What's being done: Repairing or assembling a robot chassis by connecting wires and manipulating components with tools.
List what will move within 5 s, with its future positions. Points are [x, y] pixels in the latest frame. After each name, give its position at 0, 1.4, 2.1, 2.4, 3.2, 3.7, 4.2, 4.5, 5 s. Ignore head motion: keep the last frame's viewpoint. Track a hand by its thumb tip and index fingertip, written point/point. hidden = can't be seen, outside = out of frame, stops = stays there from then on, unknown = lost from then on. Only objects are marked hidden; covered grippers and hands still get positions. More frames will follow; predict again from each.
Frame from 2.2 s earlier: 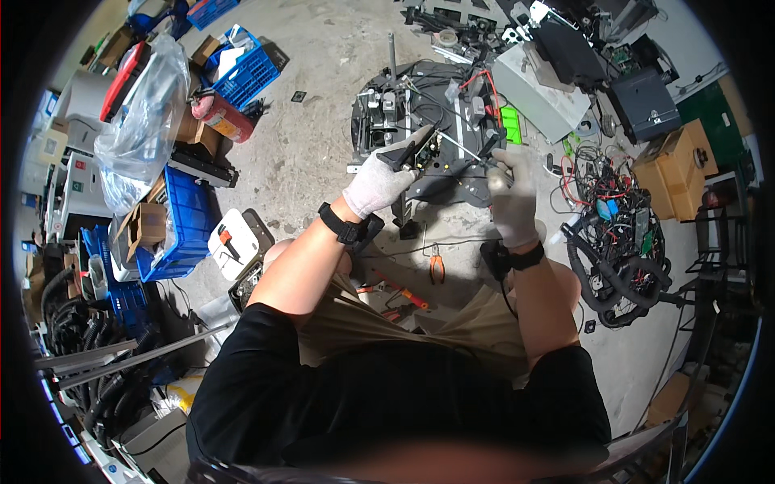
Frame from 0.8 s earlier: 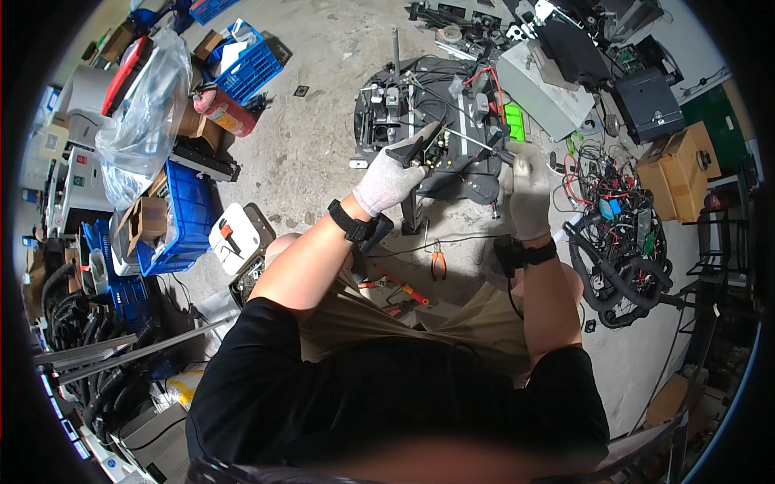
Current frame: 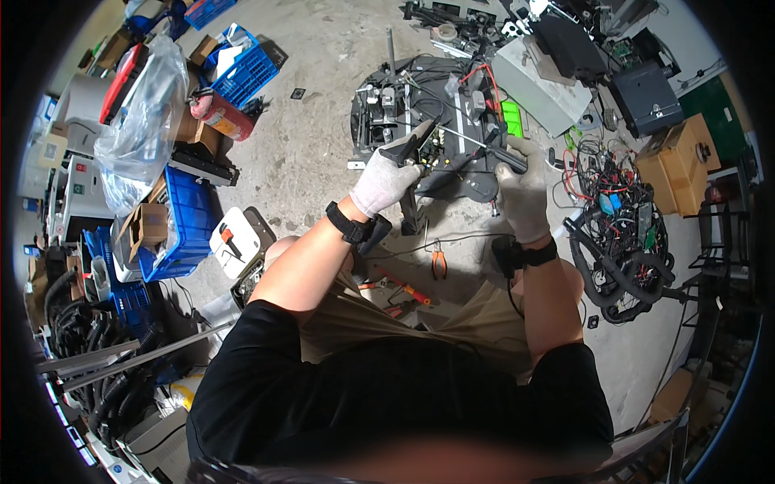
black metal bracket with long arm: [404, 155] [404, 153] [439, 155] [439, 133] [446, 129] [443, 126] [443, 112] [437, 114] [396, 151]
green circuit board: [430, 146] [431, 149] [450, 136] hidden hidden hidden hidden hidden [408, 115]
black-handled screwdriver: [484, 148] [513, 149] [598, 193] [619, 219] [610, 235] [609, 259] [357, 227] [409, 188] [485, 159]
left hand: [414, 172]/[432, 127] [419, 169]/[428, 127] [449, 157]/[448, 121] [442, 150]/[445, 108] [449, 148]/[455, 122] [448, 145]/[453, 123] [453, 135]/[453, 117] [443, 130]/[443, 116] [401, 133]/[407, 114]
right hand: [506, 160]/[503, 144] [530, 157]/[526, 147] [615, 187]/[623, 181] [651, 195]/[620, 161] [655, 233]/[618, 204] [660, 272]/[616, 251] [381, 304]/[398, 234] [450, 255]/[456, 195] [502, 172]/[504, 160]

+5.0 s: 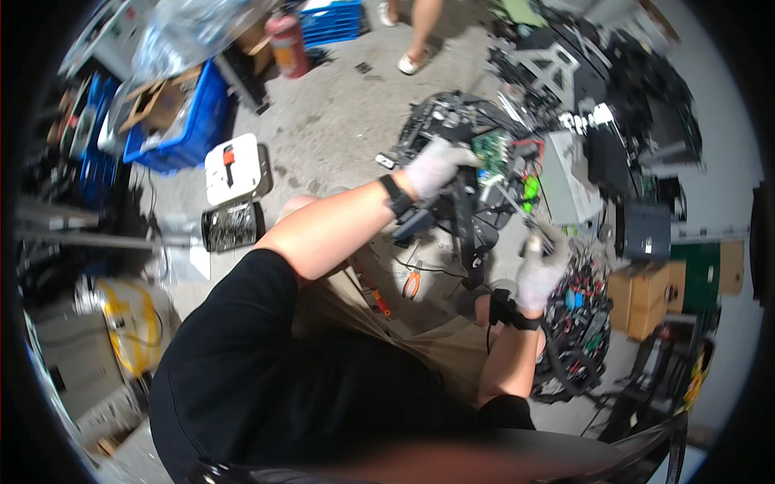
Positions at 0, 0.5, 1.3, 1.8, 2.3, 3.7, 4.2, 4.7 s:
green circuit board: [490, 151] [497, 167] [496, 168] [496, 169] [495, 168] [488, 165] [496, 173] [496, 170]
black-handled screwdriver: [527, 218] [516, 228] [511, 224] [512, 225] [512, 222] [504, 222] [491, 231] [485, 229]
left hand: [478, 162]/[489, 150] [479, 168]/[493, 155] [482, 170]/[497, 153] [480, 174]/[499, 146] [482, 179]/[499, 147] [470, 179]/[485, 148] [486, 179]/[503, 156] [485, 177]/[499, 154]
right hand: [535, 235]/[539, 226] [523, 238]/[528, 233] [521, 236]/[525, 232] [522, 235]/[525, 232] [535, 229]/[518, 230] [516, 233]/[512, 223] [501, 242]/[484, 247] [492, 236]/[477, 236]

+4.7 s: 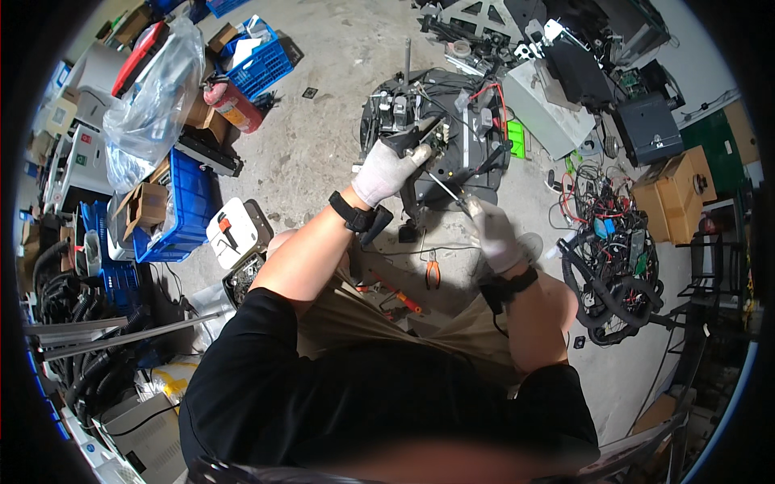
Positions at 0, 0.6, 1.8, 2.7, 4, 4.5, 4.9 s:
black metal bracket with long arm: [409, 145] [414, 152] [408, 165] [411, 160] [413, 162] [413, 160] [419, 166]
black-handled screwdriver: [458, 200] [450, 210] [467, 188] [467, 183] [474, 189] [490, 180] [502, 186]
left hand: [428, 151]/[434, 121] [434, 160]/[445, 130] [420, 147]/[419, 130] [421, 140]/[423, 129] [420, 136]/[418, 139] [414, 132]/[419, 119] [426, 141]/[429, 128]
right hand: [467, 204]/[455, 209] [448, 220]/[451, 216] [489, 195]/[490, 180] [488, 192]/[487, 177] [491, 195]/[489, 181] [499, 194]/[503, 183] [510, 187]/[509, 177]

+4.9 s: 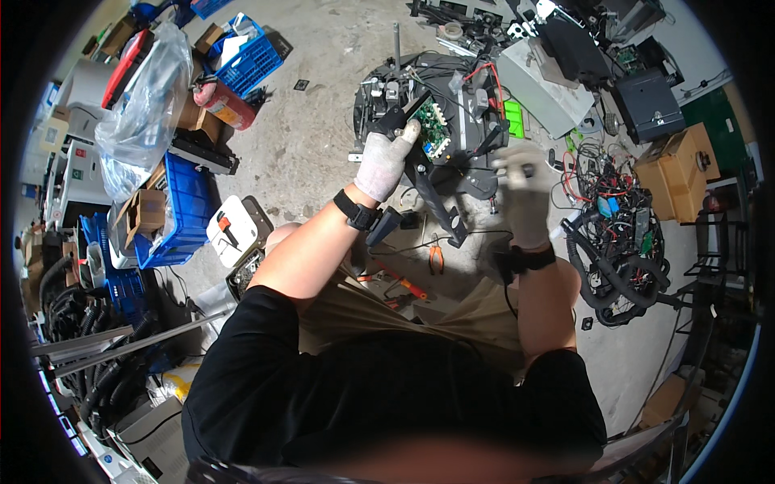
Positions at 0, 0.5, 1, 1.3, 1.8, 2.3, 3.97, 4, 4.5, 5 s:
black metal bracket with long arm: [413, 151] [424, 153] [428, 149] [433, 155] [392, 138] [405, 149] [412, 158] stops
green circuit board: [431, 128] [446, 132] [451, 138] [452, 142] [398, 106] [418, 116] [426, 126] [426, 126] [424, 118] [426, 119]
black-handled screwdriver: [499, 168] [460, 180] [469, 171] [470, 171] [497, 155] [488, 152] [491, 159] [491, 159] [494, 152] [492, 152]
left hand: [418, 125]/[421, 112] [436, 134]/[437, 110] [450, 158]/[445, 116] [457, 164]/[454, 141] [392, 115]/[396, 104] [408, 132]/[410, 112] [420, 147]/[422, 128] [420, 148]/[422, 129] [417, 136]/[420, 113] [418, 138]/[421, 115]
right hand: [507, 168]/[506, 157] [446, 174]/[449, 171] [449, 171]/[447, 174] [452, 168]/[450, 170] [505, 166]/[506, 156] [494, 167]/[500, 155] [507, 163]/[503, 172] stops

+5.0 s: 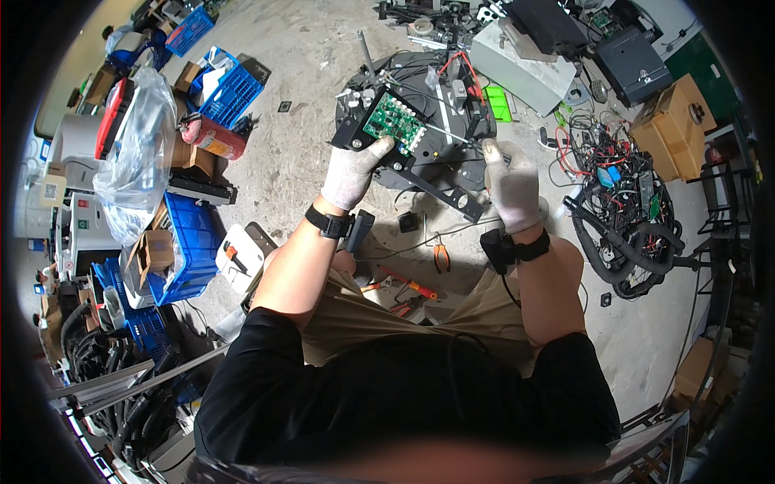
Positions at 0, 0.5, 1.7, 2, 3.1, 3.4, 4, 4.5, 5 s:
green circuit board: [395, 122] [400, 130] [404, 136] [408, 139] [401, 130] stops
black-handled screwdriver: [469, 143] [470, 148] [459, 161] [465, 165] [463, 152] [465, 146] stops
left hand: [390, 142]/[390, 119] [398, 155]/[393, 128] [399, 167]/[396, 142] [401, 169]/[399, 142] [398, 148]/[394, 122] [399, 151]/[399, 126] stops
right hand: [485, 145]/[482, 156] [489, 145]/[480, 166] [469, 165]/[461, 157] [478, 161]/[451, 168] [474, 152]/[477, 138] [480, 146]/[487, 130] [485, 150]/[485, 133] [485, 148]/[486, 134] [489, 145]/[491, 125]

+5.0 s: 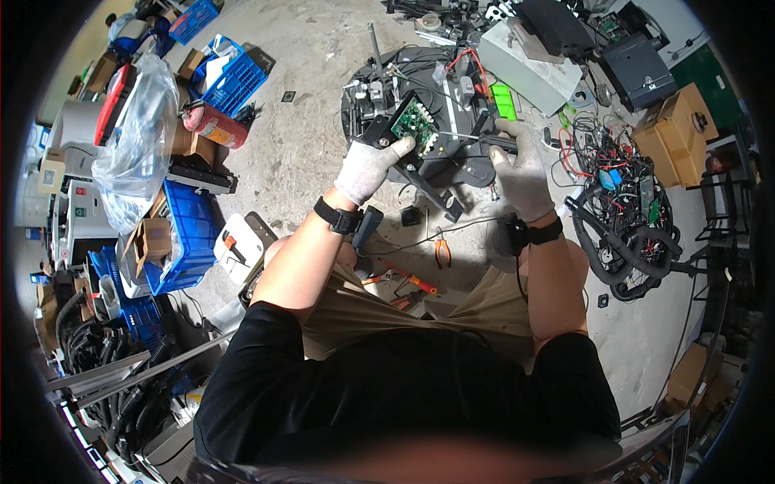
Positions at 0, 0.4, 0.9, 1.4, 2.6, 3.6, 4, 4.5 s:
black metal bracket with long arm: [400, 157] [400, 157] [401, 155] [412, 164] [410, 166] [410, 165] [411, 149] [364, 136]
green circuit board: [415, 126] [417, 124] [416, 123] [430, 138] [430, 143] [430, 141] [473, 125] [528, 123]
black-handled screwdriver: [480, 139] [482, 140] [505, 140] [469, 162] [468, 165] [466, 162] [484, 181] [502, 173]
left hand: [413, 145]/[411, 118] [413, 145]/[413, 118] [411, 138]/[411, 113] [423, 147]/[427, 126] [423, 151]/[428, 130] [426, 150]/[426, 130] [414, 141]/[416, 132] [355, 110]/[359, 104]
right hand: [499, 142]/[502, 123] [499, 147]/[497, 132] [522, 140]/[519, 133] [464, 160]/[465, 151] [463, 165]/[465, 157] [444, 162]/[449, 164] [485, 140]/[482, 136] [540, 139]/[528, 141]

